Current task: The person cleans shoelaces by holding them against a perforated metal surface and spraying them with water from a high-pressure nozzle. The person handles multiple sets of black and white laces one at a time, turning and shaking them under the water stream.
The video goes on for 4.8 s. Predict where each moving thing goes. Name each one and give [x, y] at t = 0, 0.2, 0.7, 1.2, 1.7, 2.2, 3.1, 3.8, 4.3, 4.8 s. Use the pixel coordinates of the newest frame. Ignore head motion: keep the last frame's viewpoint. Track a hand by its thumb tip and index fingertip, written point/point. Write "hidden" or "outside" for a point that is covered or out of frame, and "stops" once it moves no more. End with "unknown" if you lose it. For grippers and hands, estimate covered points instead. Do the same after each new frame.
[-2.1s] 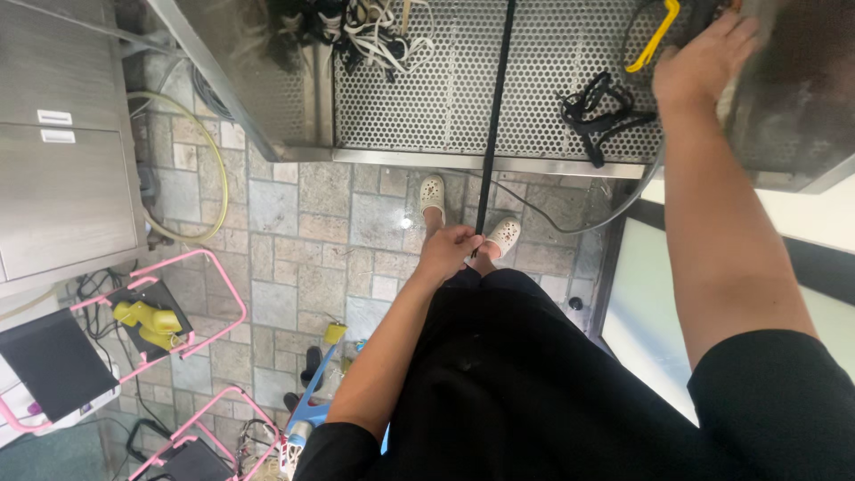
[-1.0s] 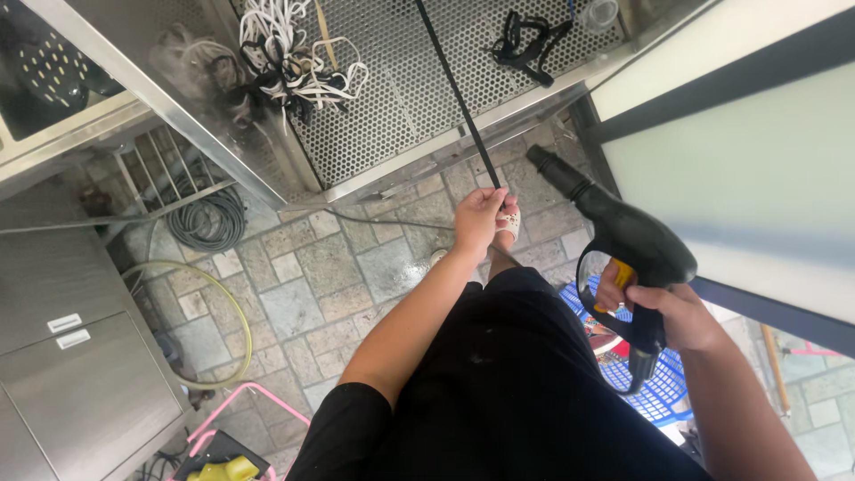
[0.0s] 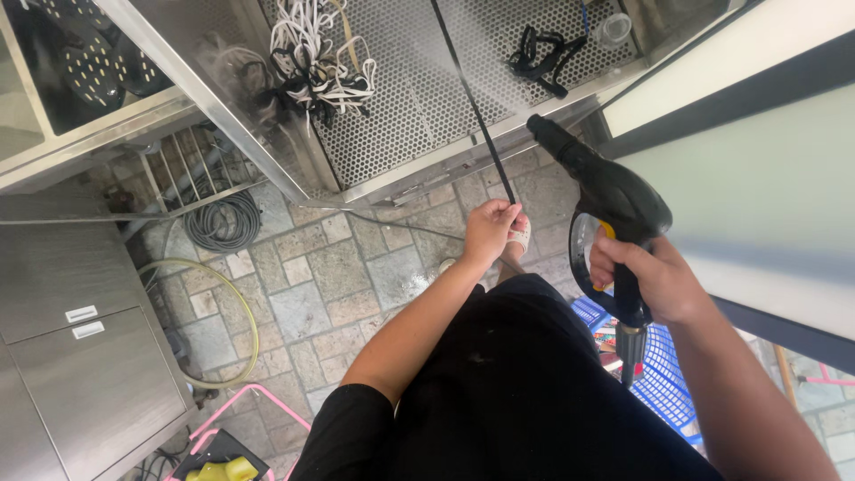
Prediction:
black spray gun with yellow trigger: [617, 198] [615, 150] [601, 89] [619, 38] [612, 205] [622, 168] [638, 255] [693, 147] [634, 143] [596, 99]
black shoelace: [474, 104] [471, 98] [478, 102] [484, 105] [479, 110] [481, 111] [475, 123] [480, 113] [446, 48] [427, 38]
left hand: [518, 206]/[520, 211] [518, 205]/[519, 209] [521, 209]/[522, 215] [526, 217]/[526, 223] [523, 214]/[526, 220] [525, 217]/[527, 223] [514, 226]/[517, 231] [512, 217]/[516, 222] [398, 95]/[392, 86] [444, 79]/[429, 81]
right hand: [605, 242]/[604, 249] [602, 195]/[602, 206] [589, 130]/[588, 143] [602, 95]/[602, 108] [611, 250]/[620, 265] [612, 214]/[620, 226] [640, 298]/[657, 317] [679, 209]/[657, 196] [627, 183]/[620, 177] [591, 148]/[586, 134]

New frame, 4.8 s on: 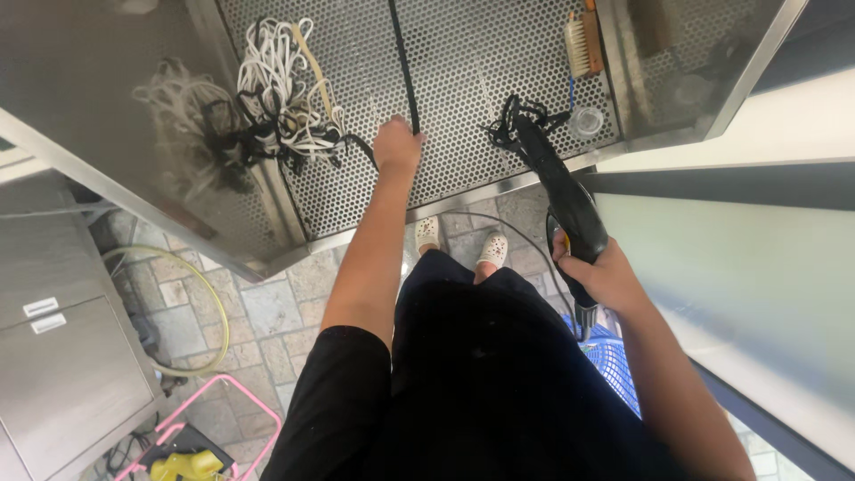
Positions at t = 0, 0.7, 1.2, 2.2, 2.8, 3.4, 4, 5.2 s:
black spray gun with yellow trigger: [573, 211] [561, 182] [564, 167] [594, 146] [600, 144] [612, 143] [563, 114] [535, 68]
black shoelace: [409, 87] [402, 61] [417, 72] [436, 89] [464, 85] [538, 87] hidden hidden
left hand: [424, 132]/[408, 131] [432, 108]/[427, 108] [448, 166]/[446, 157] [478, 130]/[481, 118] [475, 94]/[475, 85] [535, 96]/[538, 77] [424, 130]/[413, 113] [365, 102]/[363, 91]
right hand: [562, 263]/[559, 245] [543, 230]/[543, 215] [549, 215]/[551, 200] [574, 194]/[573, 179] [580, 192]/[579, 177] [590, 192]/[588, 172] [556, 154]/[563, 131] [435, 20]/[441, 18]

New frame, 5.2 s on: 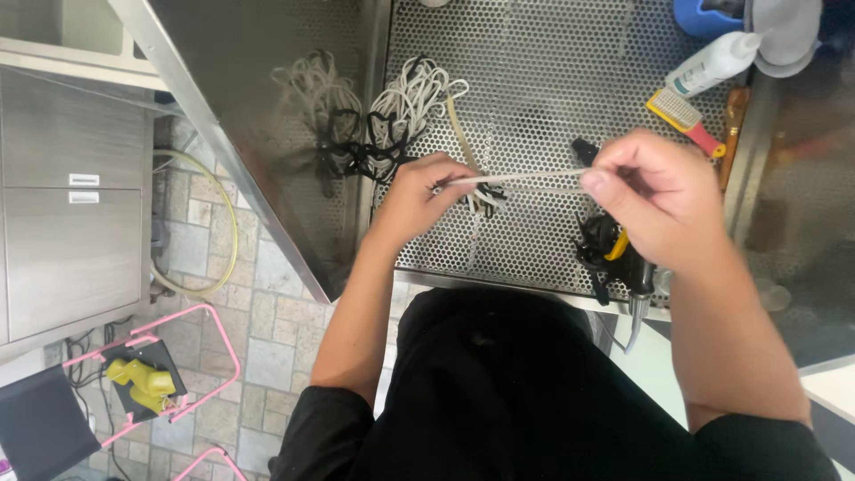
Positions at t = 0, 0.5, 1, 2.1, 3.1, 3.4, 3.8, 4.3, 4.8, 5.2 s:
white shoelace: [528, 176] [611, 77] [662, 63] [588, 54] [606, 31] [605, 53] [589, 88] [551, 123] [531, 136] [540, 137]
left hand: [474, 188]/[476, 176] [393, 155]/[397, 150] [516, 163]/[508, 154] [465, 172]/[461, 153] [567, 98]/[565, 33] [584, 123]/[584, 104] [552, 191]/[546, 174] [497, 242]/[509, 250] [501, 256]/[501, 274] [531, 228]/[511, 228]
right hand: [591, 179]/[597, 179] outside/[778, 4] outside outside [599, 65]/[593, 54] [597, 99]/[590, 91] [593, 146]/[576, 141] [551, 250]/[543, 247] [525, 261]/[521, 259] [555, 248]/[553, 248]

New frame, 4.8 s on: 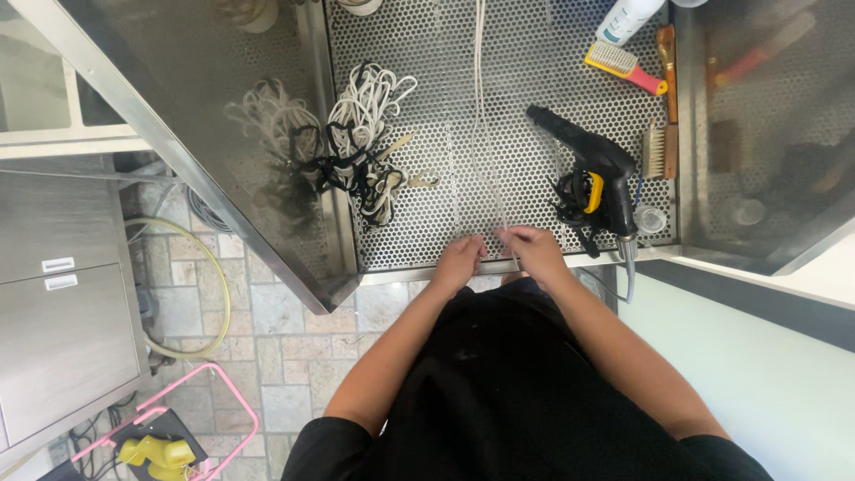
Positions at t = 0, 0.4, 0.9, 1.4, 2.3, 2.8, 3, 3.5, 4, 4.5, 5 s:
black spray gun with yellow trigger: [601, 156] [601, 156] [601, 156] [601, 156] [601, 156] [601, 156] [622, 142] [610, 178] [636, 344] [610, 411] [637, 450]
white shoelace: [480, 114] [488, 112] [491, 103] [490, 110] [498, 128] [492, 127] [489, 127] [490, 135] [500, 163] [504, 198] [505, 207]
left hand: [479, 236]/[484, 255] [501, 202]/[482, 207] [485, 210]/[472, 200] [489, 216]/[487, 216] [500, 258]/[500, 262] [494, 268]/[489, 269] [487, 270]/[487, 270] [484, 270]/[489, 269] [503, 275]/[506, 275] [511, 270]/[515, 266] [514, 270]/[516, 268]
right hand: [503, 235]/[499, 235] [529, 216]/[527, 217] [518, 225]/[519, 226] [511, 245]/[508, 233] [499, 247]/[499, 236] [534, 213]/[556, 192] [597, 185]/[656, 160] [599, 210]/[602, 206] [619, 397]/[604, 349] [601, 448]/[588, 435] outside/[612, 471]

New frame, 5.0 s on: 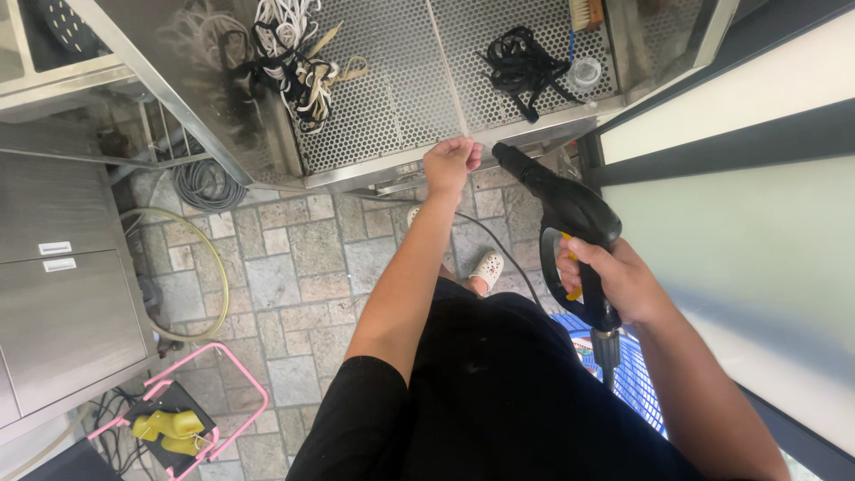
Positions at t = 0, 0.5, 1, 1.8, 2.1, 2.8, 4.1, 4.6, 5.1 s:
black spray gun with yellow trigger: [578, 214] [576, 213] [571, 202] [558, 162] [550, 138] [533, 91] [479, 47] [494, 49] [527, 63]
white shoelace: [448, 73] [450, 71] [452, 70] [448, 53] [446, 46] [441, 34] outside outside outside
left hand: [469, 141]/[471, 142] [472, 139]/[476, 141] [472, 138]/[475, 137] [473, 136]/[472, 139] [471, 134]/[471, 138] [468, 134]/[468, 137] [460, 119]/[467, 124] [461, 69]/[468, 72] [454, 81]/[454, 90]
right hand: [571, 244]/[561, 247] [570, 245]/[562, 250] [563, 234]/[557, 244] [546, 193]/[545, 205] [539, 172]/[540, 183] [525, 121]/[526, 138] [459, 89]/[476, 80] [479, 87]/[487, 83] [520, 99]/[527, 110]

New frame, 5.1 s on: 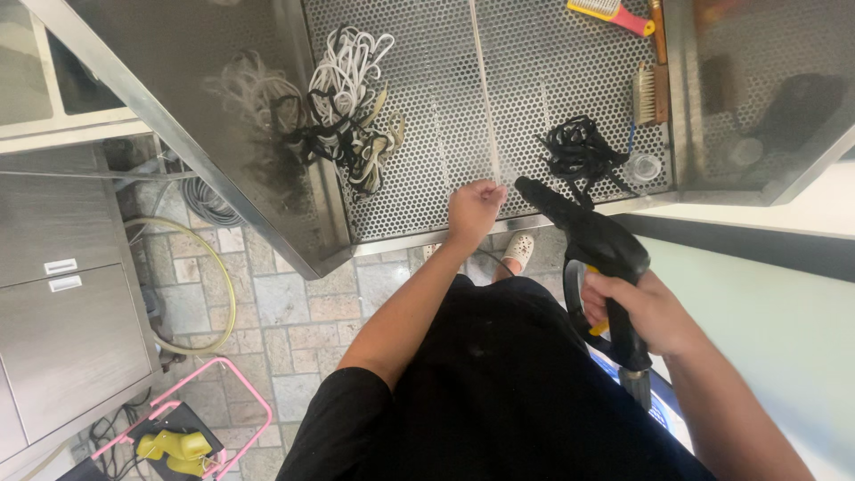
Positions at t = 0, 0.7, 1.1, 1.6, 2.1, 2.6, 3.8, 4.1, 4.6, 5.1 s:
black spray gun with yellow trigger: [603, 243] [587, 229] [594, 211] [592, 216] [588, 216] [595, 235] [633, 173] [617, 169] [591, 200] [595, 190]
white shoelace: [485, 94] [480, 95] [480, 94] [482, 93] [481, 94] [465, 97] [459, 66] [461, 72] [474, 75] [477, 70]
left hand: [502, 191]/[501, 197] [501, 193]/[497, 197] [503, 195]/[499, 198] [503, 197]/[499, 199] [502, 199]/[497, 203] [470, 181]/[471, 169] [457, 130]/[454, 134] [468, 149]/[469, 156] [479, 152]/[481, 154] [486, 149]/[489, 153]
right hand: [592, 279]/[597, 289] [570, 263]/[577, 276] [575, 246]/[582, 259] [573, 250]/[580, 262] [569, 253]/[574, 257] [574, 275]/[572, 268] [627, 211]/[619, 209] [614, 210]/[613, 214] [582, 235]/[590, 249] [581, 226]/[590, 236]

